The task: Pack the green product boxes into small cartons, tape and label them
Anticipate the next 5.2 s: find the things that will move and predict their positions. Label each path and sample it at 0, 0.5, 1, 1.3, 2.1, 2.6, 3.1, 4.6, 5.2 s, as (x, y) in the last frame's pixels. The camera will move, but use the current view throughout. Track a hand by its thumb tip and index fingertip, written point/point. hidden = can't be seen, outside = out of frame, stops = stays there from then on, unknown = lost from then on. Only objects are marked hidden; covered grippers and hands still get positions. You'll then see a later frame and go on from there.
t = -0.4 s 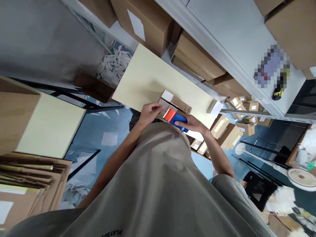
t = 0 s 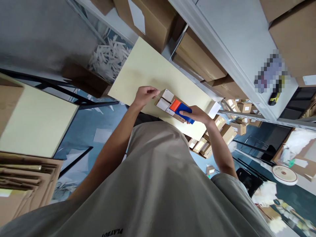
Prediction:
orange and blue tape dispenser: (182, 111) (179, 110) (180, 111) (198, 123) (198, 122) (208, 106) (263, 42) (242, 41) (242, 41)
small brown cardboard carton: (171, 104) (171, 104) (171, 106) (173, 108) (174, 108) (181, 114) (181, 114) (177, 110) (178, 103)
left hand: (161, 91)/(157, 93) (162, 93)/(158, 95) (169, 95)/(171, 91) (170, 94)/(171, 92) (169, 94)/(170, 92) (200, 108)/(201, 109) (239, 73)/(261, 64) (166, 102)/(161, 102) (159, 110)/(161, 100)
right hand: (177, 113)/(184, 118) (173, 110)/(183, 115) (172, 112)/(182, 116) (192, 125)/(199, 128) (192, 122)/(193, 122) (203, 108)/(208, 111) (255, 57)/(258, 54) (184, 114)/(182, 111) (179, 121)/(186, 113)

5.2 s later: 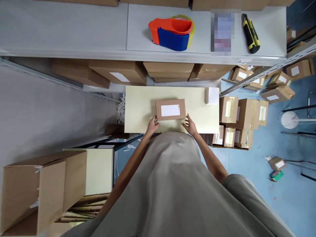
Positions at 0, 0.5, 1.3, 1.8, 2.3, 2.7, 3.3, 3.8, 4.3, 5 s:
orange and blue tape dispenser: (172, 34) (172, 34) (172, 34) (172, 34) (166, 34) (192, 118) (191, 138) (193, 140) (196, 136) (199, 132)
left hand: (161, 123)/(159, 115) (161, 124)/(159, 120) (180, 128)/(183, 128) (186, 120)/(187, 120) (182, 123)/(181, 122) (194, 126)/(191, 127) (188, 134)/(186, 131) (185, 138)/(185, 138) (186, 133)/(184, 134) (178, 131)/(176, 132)
right hand: (183, 123)/(186, 113) (182, 124)/(185, 117) (200, 129)/(201, 126) (194, 85)/(188, 80) (166, 63)/(165, 51) (191, 122)/(190, 119) (192, 144)/(191, 137) (194, 147)/(197, 143) (198, 142)/(201, 138) (200, 138)/(203, 134)

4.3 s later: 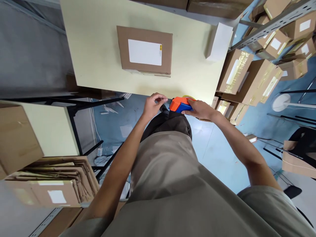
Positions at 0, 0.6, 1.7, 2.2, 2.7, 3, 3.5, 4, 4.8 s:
orange and blue tape dispenser: (182, 105) (186, 101) (188, 78) (161, 92) (198, 80) (175, 78) (157, 90) (192, 91) (177, 80)
small brown cardboard carton: (145, 51) (145, 51) (142, 49) (140, 47) (144, 47) (145, 54) (140, 61) (139, 63) (131, 60)
left hand: (167, 99)/(165, 100) (156, 93)/(154, 95) unknown
right hand: (181, 112)/(186, 109) (186, 108)/(190, 104) (182, 84)/(188, 80) (158, 98)/(161, 96) (192, 84)/(198, 81) (173, 82)/(178, 79) (152, 95)/(149, 95) (187, 97)/(191, 95) (174, 87)/(177, 80)

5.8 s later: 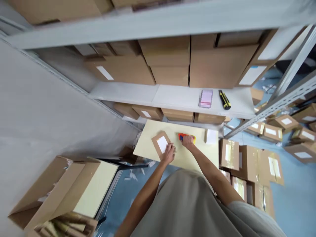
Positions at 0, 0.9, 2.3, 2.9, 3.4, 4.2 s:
orange and blue tape dispenser: (187, 127) (180, 95) hidden hidden (181, 95) (181, 95)
small brown cardboard carton: (162, 145) (163, 141) (174, 143) (188, 145) (188, 141) (186, 141)
left hand: (175, 153)/(177, 148) (183, 125)/(178, 115) (170, 136)/(165, 137) (182, 145)/(179, 145) (177, 148)/(176, 145) (177, 143)/(176, 136)

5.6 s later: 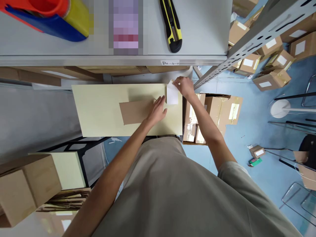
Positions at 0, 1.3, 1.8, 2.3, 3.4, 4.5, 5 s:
white label with yellow mark: (172, 93) (171, 98) (124, 120) (96, 125) (97, 140) (107, 124) (124, 124)
left hand: (166, 109)/(166, 98) (169, 100)/(169, 95) (104, 133)/(109, 133) (69, 143)/(77, 141) (10, 109)/(23, 114) (94, 127)/(97, 128) (109, 128)/(109, 130)
right hand: (173, 83)/(174, 85) (173, 98)/(173, 102) (126, 115)/(139, 119) (97, 118)/(113, 120) (82, 136)/(97, 138) (121, 123)/(127, 125) (133, 120)/(140, 123)

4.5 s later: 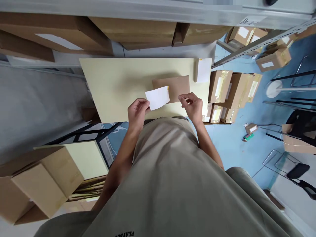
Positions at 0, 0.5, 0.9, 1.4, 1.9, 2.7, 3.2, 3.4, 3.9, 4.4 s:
white label with yellow mark: (158, 97) (171, 99) (169, 102) (172, 91) stops
left hand: (151, 100)/(146, 103) (166, 101)/(158, 105) (164, 101)/(159, 104) (164, 92)/(161, 95) stops
right hand: (177, 95)/(177, 99) (181, 94)/(182, 98) (180, 103)/(180, 106) (183, 85)/(184, 91) (183, 88)/(181, 90) (182, 93)/(181, 85) (183, 95)/(181, 82) (185, 101)/(181, 93) (179, 93)/(179, 81) (182, 105)/(179, 94)

